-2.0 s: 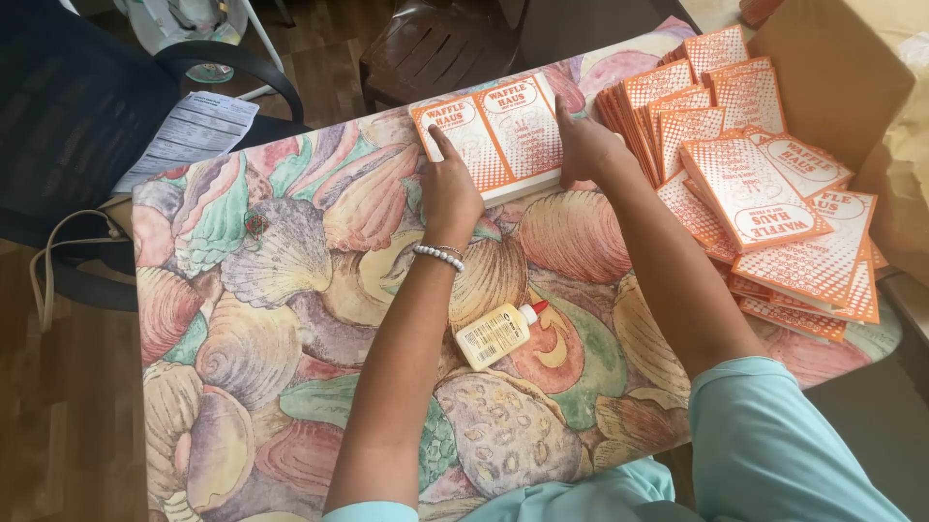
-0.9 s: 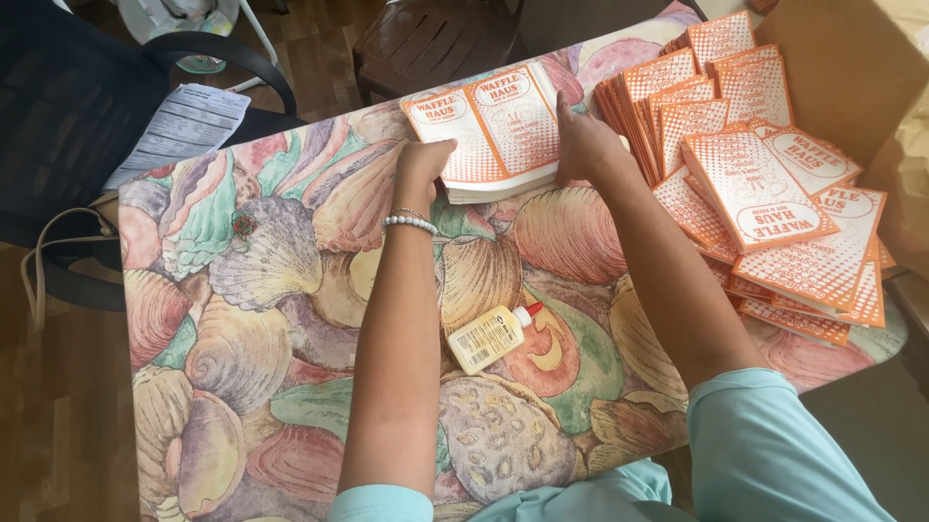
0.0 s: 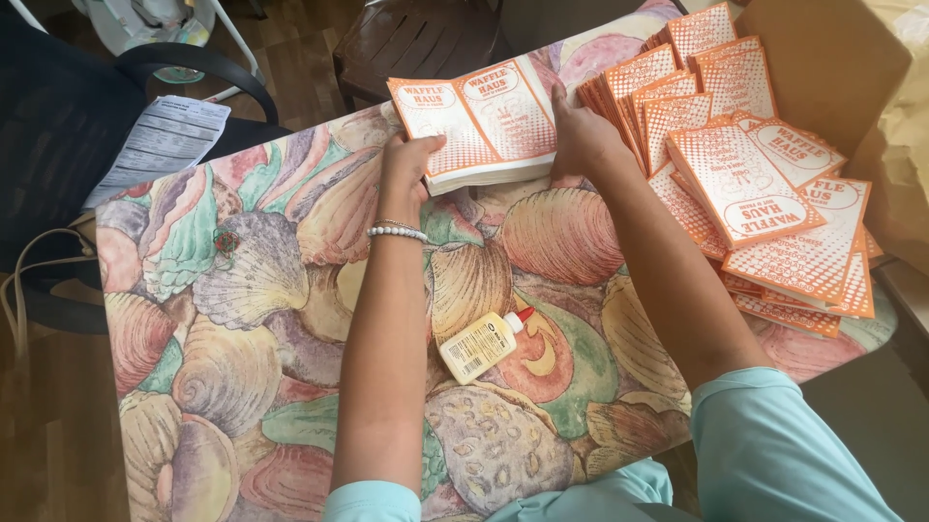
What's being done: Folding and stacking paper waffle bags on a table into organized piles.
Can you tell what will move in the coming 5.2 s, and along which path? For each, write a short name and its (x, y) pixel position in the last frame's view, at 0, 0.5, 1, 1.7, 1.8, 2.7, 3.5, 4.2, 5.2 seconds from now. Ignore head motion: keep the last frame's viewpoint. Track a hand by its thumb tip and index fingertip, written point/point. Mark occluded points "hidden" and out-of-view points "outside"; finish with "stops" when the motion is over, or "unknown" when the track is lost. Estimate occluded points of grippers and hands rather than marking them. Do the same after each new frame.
stack of unfolded waffle bag sheets: (476, 125) (463, 132) (442, 110) (496, 118) (498, 118) (485, 115) stops
small round cream jar: hidden hidden hidden (592, 152) (592, 152) hidden hidden (594, 150) (479, 67)
left hand: (444, 140)/(430, 131) (424, 147)/(411, 128) (393, 139)/(379, 112) (455, 141)/(452, 129) (452, 142)/(449, 140) (456, 127)/(405, 108) (452, 171)/(415, 94) (463, 186)/(463, 168) (462, 187)/(460, 162)
right hand: (556, 185)/(557, 78) (523, 125)/(565, 81) (495, 105)/(487, 107) (534, 97)/(553, 95) (535, 95)/(551, 89) (538, 171)/(560, 60) (543, 172)/(559, 59) (592, 169)/(592, 139) (486, 228)/(479, 175)

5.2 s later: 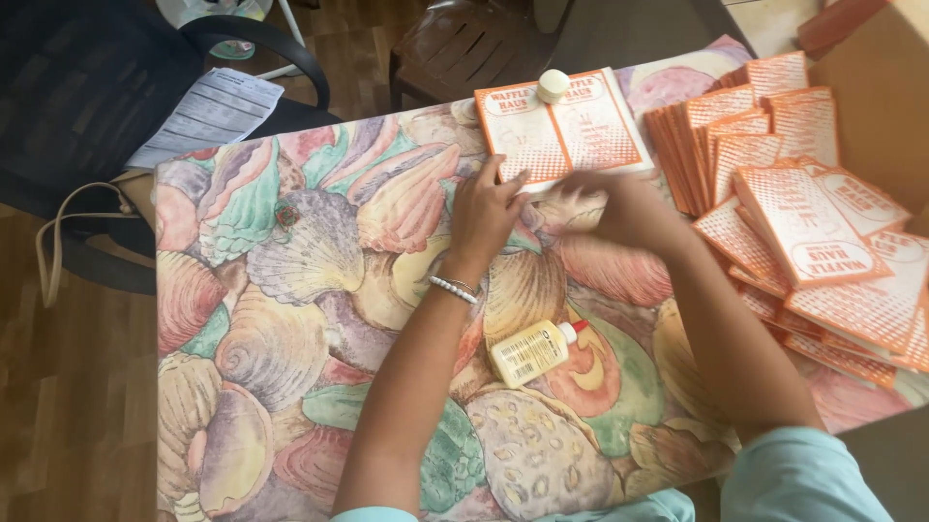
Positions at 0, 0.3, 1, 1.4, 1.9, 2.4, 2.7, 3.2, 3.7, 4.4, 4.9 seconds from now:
glue bottle with red tip: (533, 352) (519, 360) (560, 158) (560, 158) (560, 158) (560, 158) (560, 158) (552, 157) (443, 144) (436, 152) (436, 152)
folded paper waffle bag: (809, 225) (809, 225) (809, 225) (809, 225) (787, 245) (705, 264) (547, 304) (452, 278) (466, 289) (463, 281) (482, 298)
left hand: (526, 198)/(528, 174) (518, 201)/(518, 185) (513, 203)/(516, 180) (511, 175)/(511, 171) (513, 311)/(514, 296) (502, 305)/(497, 275) (505, 349)/(462, 247) (409, 269)/(408, 271) (431, 294)/(435, 276) (471, 316)/(454, 263) (476, 369)/(471, 293)
right hand: (558, 242)/(556, 189) (541, 376)/(510, 347) (646, 124)/(643, 92) (795, 179)/(819, 137) (810, 273)/(806, 259) (812, 255)/(792, 251) (652, 299)/(639, 297) (560, 177)/(556, 139) (442, 148)/(459, 147) (458, 285)/(440, 249) (518, 357)/(483, 286)

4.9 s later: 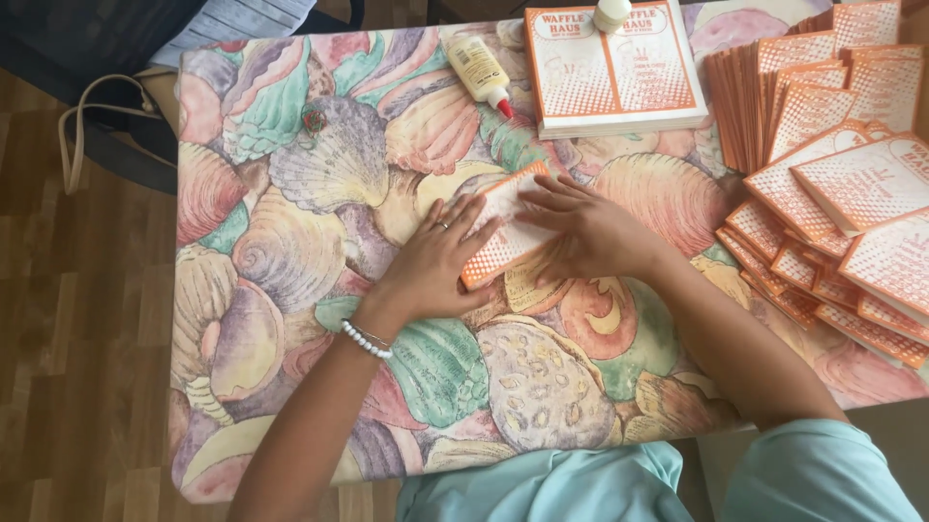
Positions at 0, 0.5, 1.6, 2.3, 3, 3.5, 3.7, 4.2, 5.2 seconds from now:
folded paper waffle bag: (511, 226) (535, 249) (696, 191) (772, 164) (560, 307) (556, 297) stops
folded paper waffle bag: hidden hidden (542, 281) (565, 242) (565, 242) (565, 242) (565, 242) (565, 242) hidden
folded paper waffle bag: hidden hidden hidden (543, 284) (581, 254) (581, 254) (581, 254) (581, 254) hidden
folded paper waffle bag: (867, 180) (867, 180) (867, 180) (867, 180) (867, 180) (867, 180) (855, 177) (790, 187) (570, 226)
left hand: (495, 296)/(500, 221) (485, 226)/(487, 228) (476, 296)/(495, 275) (487, 274)/(506, 255) (543, 330)/(543, 263) (556, 349)/(532, 257) (552, 336)/(524, 252) (568, 354)/(535, 237) (486, 241)/(497, 238)
right hand: (539, 291)/(514, 214) (566, 241)/(584, 179) (728, 191)/(725, 160) (849, 171)/(856, 181) (751, 272)/(759, 179) (825, 242)/(861, 189) (819, 240)/(827, 196) (918, 148)/(902, 125) (621, 234)/(671, 144)

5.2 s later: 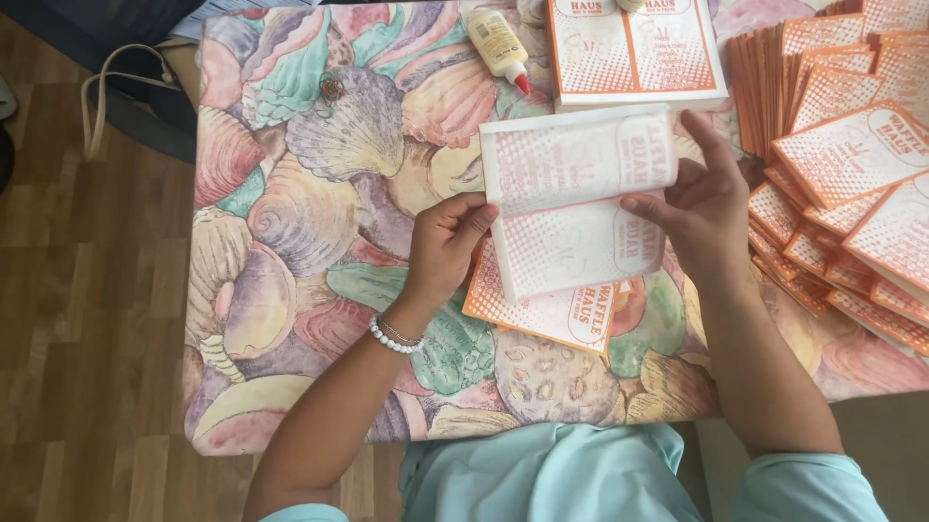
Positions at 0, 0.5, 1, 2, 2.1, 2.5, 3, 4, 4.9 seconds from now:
folded paper waffle bag: (578, 203) (536, 215) (411, 113) (560, 217) (551, 215) (407, 107) (550, 275) (576, 287) (576, 287)
folded paper waffle bag: hidden (662, 199) (556, 291) (545, 319) (545, 319) (545, 319) (545, 319) hidden hidden
folded paper waffle bag: hidden hidden hidden hidden (607, 208) (551, 264) hidden hidden hidden
loose pile of folded waffle bags: (856, 218) (856, 218) (856, 218) (856, 218) (856, 218) (856, 218) (856, 218) (907, 225) (911, 250)
left hand: (495, 210)/(505, 208) (470, 197)/(476, 188) (344, 140)/(348, 140) (493, 205)/(500, 189) (479, 199)/(485, 190) (337, 135)/(333, 103) (481, 231)/(507, 234) (810, 211)/(784, 191) (843, 265)/(772, 214)
right hand: (629, 206)/(682, 117) (698, 199)/(712, 171) (608, 268)/(577, 253) (646, 210)/(642, 193) (656, 212)/(649, 190) (614, 237)/(587, 225) (663, 217)/(618, 201) outside (907, 323)/outside

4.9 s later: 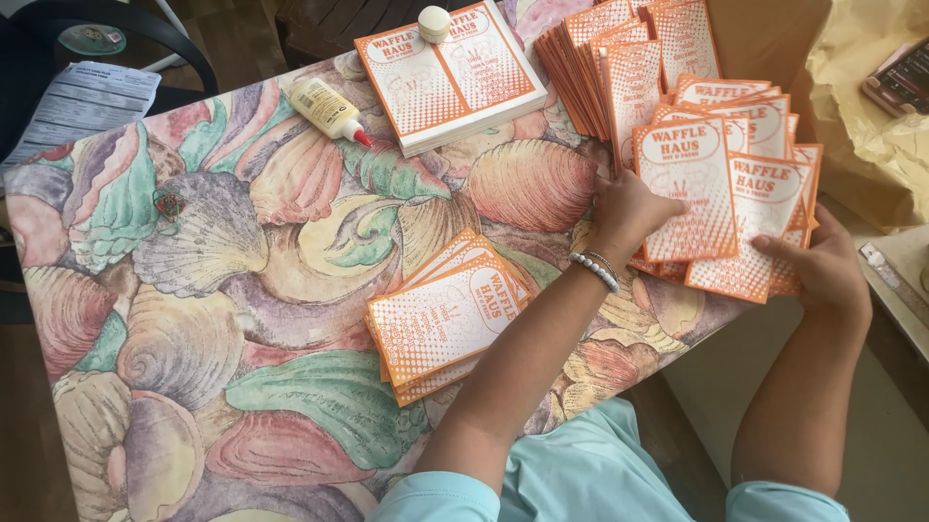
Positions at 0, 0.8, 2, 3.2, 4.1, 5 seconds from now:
loose pile of folded waffle bags: (726, 188) (671, 125) (371, 221) (391, 216) (381, 210) (405, 176)
left hand: (693, 210)/(628, 181) (595, 192)/(576, 122) (367, 259)/(336, 204) (368, 257)/(312, 170) (368, 240)/(296, 179) (373, 221)/(330, 170)
right hand: (757, 242)/(767, 201) (681, 218)/(707, 160) (496, 220)/(454, 168) (511, 164)/(461, 150) (518, 197)/(450, 147) (478, 270)/(474, 182)

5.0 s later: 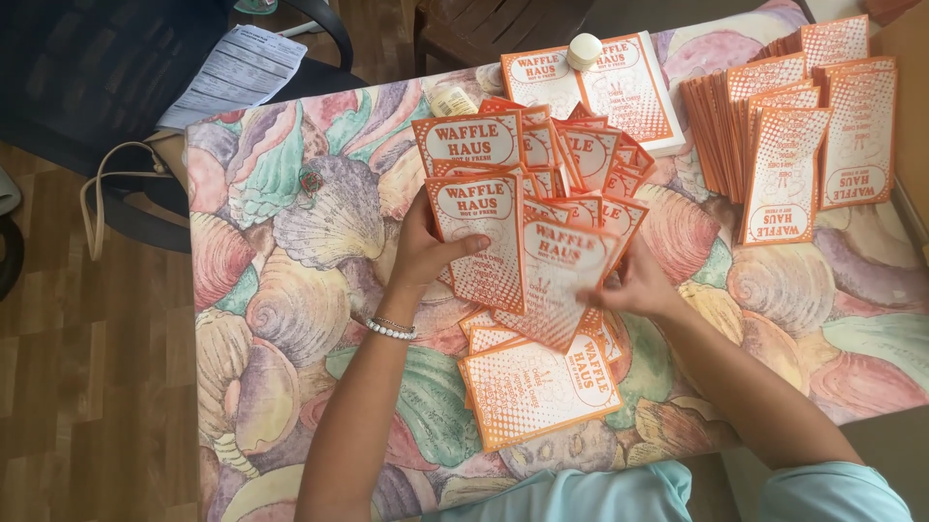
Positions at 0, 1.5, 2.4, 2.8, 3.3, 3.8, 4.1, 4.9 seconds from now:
loose pile of folded waffle bags: (534, 218) outside outside stops
small bundle of folded waffle bags: hidden (783, 295) (675, 204) (642, 201) (639, 201) (639, 189) (734, 281) (749, 214)
small bundle of folded waffle bags: hidden hidden (909, 349) (909, 349) (909, 349) (909, 349) (862, 333) (826, 262)
left hand: (487, 246)/(459, 190) (778, 343)/(723, 307) (656, 235)/(667, 186) (610, 231)/(627, 183) (612, 230)/(624, 197) (633, 224)/(628, 206) (716, 315)/(716, 306) (713, 248)/(721, 218)
right hand: (569, 308)/(585, 221) (840, 343)/(859, 319) (732, 278)/(795, 226) (639, 247)/(671, 187) (632, 231)/(655, 211) (768, 271)/(828, 230) (902, 332)/outside (795, 270)/(818, 259)

